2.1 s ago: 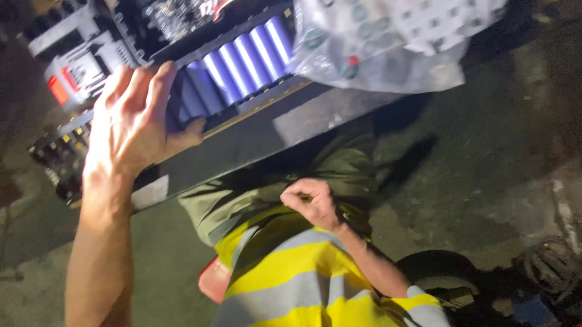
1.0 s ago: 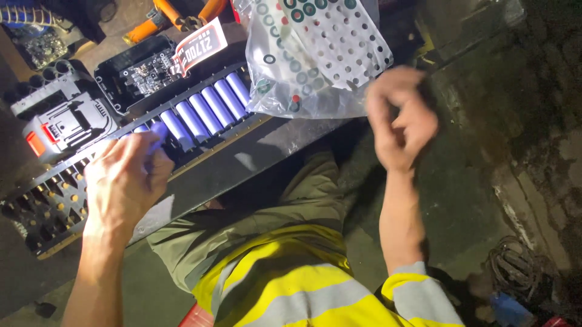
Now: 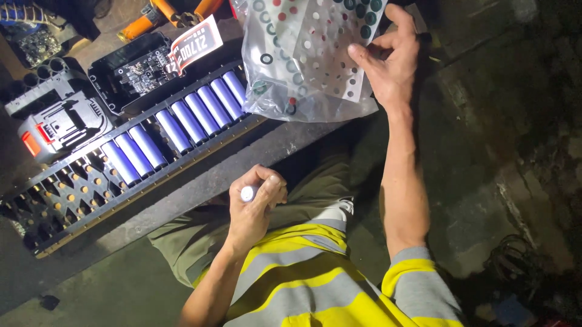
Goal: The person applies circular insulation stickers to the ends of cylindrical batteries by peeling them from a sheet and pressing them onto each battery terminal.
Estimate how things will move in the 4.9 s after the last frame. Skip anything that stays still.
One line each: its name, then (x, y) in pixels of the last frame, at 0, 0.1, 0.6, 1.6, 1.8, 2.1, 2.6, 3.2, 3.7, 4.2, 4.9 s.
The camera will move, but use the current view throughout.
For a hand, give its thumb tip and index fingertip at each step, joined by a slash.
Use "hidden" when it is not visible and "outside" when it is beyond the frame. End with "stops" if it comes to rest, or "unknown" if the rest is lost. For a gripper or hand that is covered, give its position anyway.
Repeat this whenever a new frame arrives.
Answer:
purple cylindrical battery: (247, 193) (248, 193) (248, 196) (263, 187) hidden hidden hidden (250, 222) (253, 226) (257, 228) (258, 228)
white sheet of green ring stickers: (344, 38) (340, 37) (341, 31) (304, 176) (289, 202) (282, 193) (279, 190) (287, 202) (286, 205) (294, 208) (292, 215)
green ring sticker: hidden hidden hidden (331, 175) (317, 191) (311, 194) (307, 191) (304, 198) (307, 200) (305, 199) (313, 194)
left hand: (275, 177)/(279, 189) (275, 178)/(279, 190) (272, 181)/(277, 191) (298, 189)/(296, 179) (283, 202)/(284, 188) (284, 210)/(282, 187) (272, 212)/(275, 193) (277, 218)/(277, 195) (279, 224)/(281, 212) (279, 223)/(281, 202) (279, 220)/(285, 204)
right hand: (350, 47)/(385, 10) (355, 49)/(386, 10) (315, 75)/(374, 28) (324, 222)/(329, 202) (324, 219)/(330, 199) (320, 202)/(315, 194) (300, 204)/(323, 188) (311, 207)/(311, 205) (316, 212)/(322, 205) (309, 200)/(312, 204) (325, 201)/(323, 208)

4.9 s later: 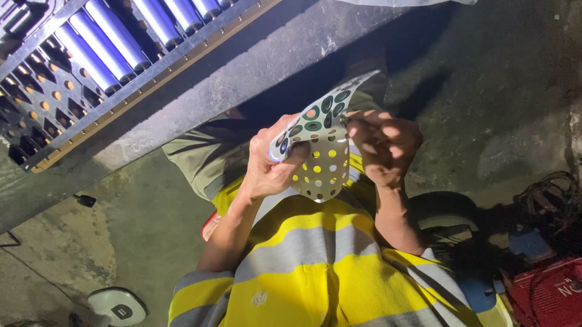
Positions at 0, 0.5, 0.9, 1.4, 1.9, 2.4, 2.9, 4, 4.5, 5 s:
purple cylindrical battery: (276, 153) outside (278, 80) (285, 166) (270, 176) (262, 176) (272, 179) (277, 177) (279, 176) (273, 173)
white sheet of green ring stickers: (318, 136) outside outside hidden hidden hidden hidden hidden hidden hidden
green ring sticker: (351, 114) (405, 110) (374, 126) (335, 146) (282, 173) (278, 172) (289, 170) (286, 176) (279, 179) (277, 177)
left hand: (304, 145)/(313, 126) outside unknown
right hand: (366, 124)/(361, 134) (409, 110)/(399, 117) (402, 121)/(404, 115) (342, 149)/(344, 142) (284, 174)/(286, 174) (281, 184)/(286, 173) (290, 163)/(297, 169) (290, 172)/(297, 173) (284, 175)/(290, 175) (281, 172)/(284, 171)

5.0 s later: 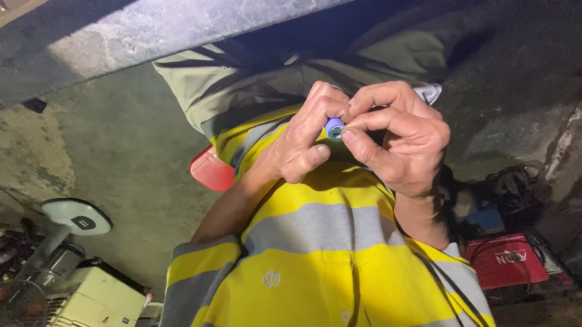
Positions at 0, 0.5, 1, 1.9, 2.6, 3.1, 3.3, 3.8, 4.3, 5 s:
purple cylindrical battery: (334, 128) (332, 126) (332, 122) (326, 119) (323, 113) (323, 108) (325, 106) (318, 109) (320, 107) outside
green ring sticker: (336, 134) (335, 132) (334, 128) (327, 123) (326, 118) (326, 111) (328, 109) (321, 113) (326, 110) hidden
left hand: (325, 148)/(350, 124) (326, 142)/(347, 121) (331, 132)/(346, 119) (325, 126)/(342, 120) (329, 118)/(337, 109) (338, 121)/(336, 103) (334, 112)/(335, 102) (324, 113)/(328, 104) (327, 118)/(334, 100) unknown
right hand: (346, 128)/(347, 127) (343, 126)/(346, 125) (341, 124)/(344, 123) (354, 113)/(350, 102) (335, 112)/(339, 97) (329, 98)/(334, 91) (334, 94)/(334, 88) (332, 105)/(332, 96) (333, 108)/(332, 86) (326, 118)/(326, 87)

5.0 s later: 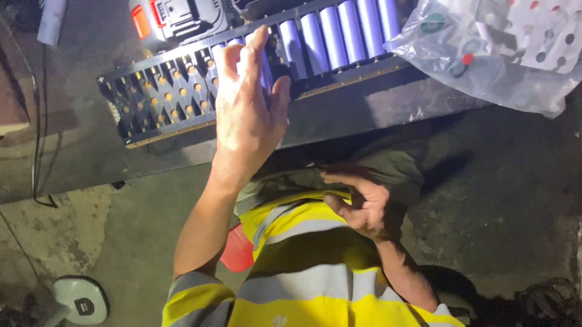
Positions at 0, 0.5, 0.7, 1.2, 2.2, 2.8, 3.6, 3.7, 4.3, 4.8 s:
purple cylindrical battery: (264, 71) (273, 56) (274, 55) (286, 48) (287, 53) stops
purple cylindrical battery: (293, 50) (293, 50) (293, 50) (293, 50) (293, 50) (293, 50) (278, 52) (275, 48) (337, 28) outside
white sheet of green ring stickers: (541, 27) (541, 27) (541, 27) (541, 27) (541, 27) (541, 27) outside outside outside outside
left hand: (278, 80)/(259, 29) (284, 90)/(257, 22) (285, 87)/(267, 5) (294, 83)/outside (299, 73)/(295, 18) (283, 55)/(299, 44) (282, 75)/(296, 31) (276, 72)/(289, 35) (383, 56)/(381, 28) outside
right hand: (324, 196)/(325, 179) (333, 191)/(332, 179) (336, 195)/(335, 177) (336, 185)/(339, 175) (371, 177)/(365, 168) (518, 137)/(507, 118) outside outside outside outside

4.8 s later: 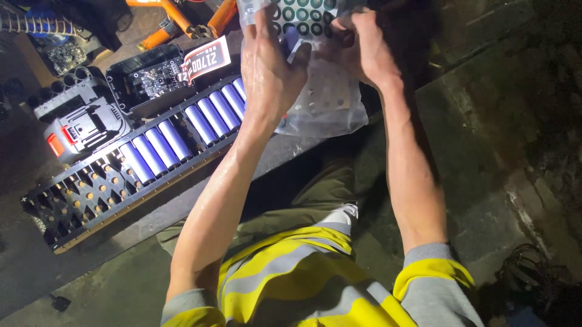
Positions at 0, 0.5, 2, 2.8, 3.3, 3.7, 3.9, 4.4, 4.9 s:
purple cylindrical battery: (291, 41) (267, 52) (250, 76) (254, 93) (264, 236) (270, 243) (265, 244) (261, 250) (266, 251)
white sheet of green ring stickers: (314, 44) (304, 47) (294, 53) (298, 61) (298, 61) hidden hidden hidden hidden
green ring sticker: hidden hidden (273, 46) (308, 25) (298, 165) (279, 242) (277, 242) (269, 248) (268, 251)
left hand: (303, 50)/(272, 4) (270, 60)/(252, 14) (267, 48)/(274, 57) (253, 48)/(249, 52) (257, 226)/(263, 202) (277, 251)/(275, 234) (271, 251)/(273, 235) (258, 257)/(271, 231) (266, 264)/(273, 232)
right hand: (320, 49)/(335, 25) (313, 51)/(322, 37) (276, 55)/(270, 45) (311, 36)/(310, 25) (302, 175)/(308, 167) (281, 243)/(284, 235) (279, 244)/(282, 232) (270, 245)/(273, 243) (270, 251)/(272, 248)

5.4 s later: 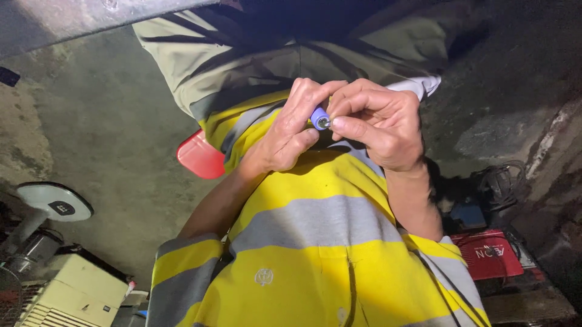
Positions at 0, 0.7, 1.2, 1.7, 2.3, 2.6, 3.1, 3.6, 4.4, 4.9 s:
purple cylindrical battery: (319, 118) (318, 116) (317, 112) (315, 110) (314, 115) (311, 116) (311, 116) (314, 116) (311, 124) (306, 122)
green ring sticker: (326, 123) (321, 121) (320, 118) (318, 115) (317, 118) (313, 119) (313, 119) (316, 118) (314, 127) (308, 124)
left hand: (317, 136)/(341, 81) (316, 135)/(338, 76) (317, 131)/(336, 73) (320, 127)/(335, 73) (318, 129)/(335, 82) (315, 130)/(333, 84) (315, 130)/(335, 84) (332, 139)/(338, 81) (329, 137)/(339, 89) (320, 138)/(332, 96)
right hand: (331, 120)/(336, 119) (323, 119)/(328, 116) (323, 115)/(327, 112) (325, 110)/(327, 106) (330, 107)/(323, 93) (325, 111)/(319, 101) (321, 115)/(320, 104) (320, 113)/(321, 101) (313, 114)/(313, 102) (314, 117)/(311, 96)

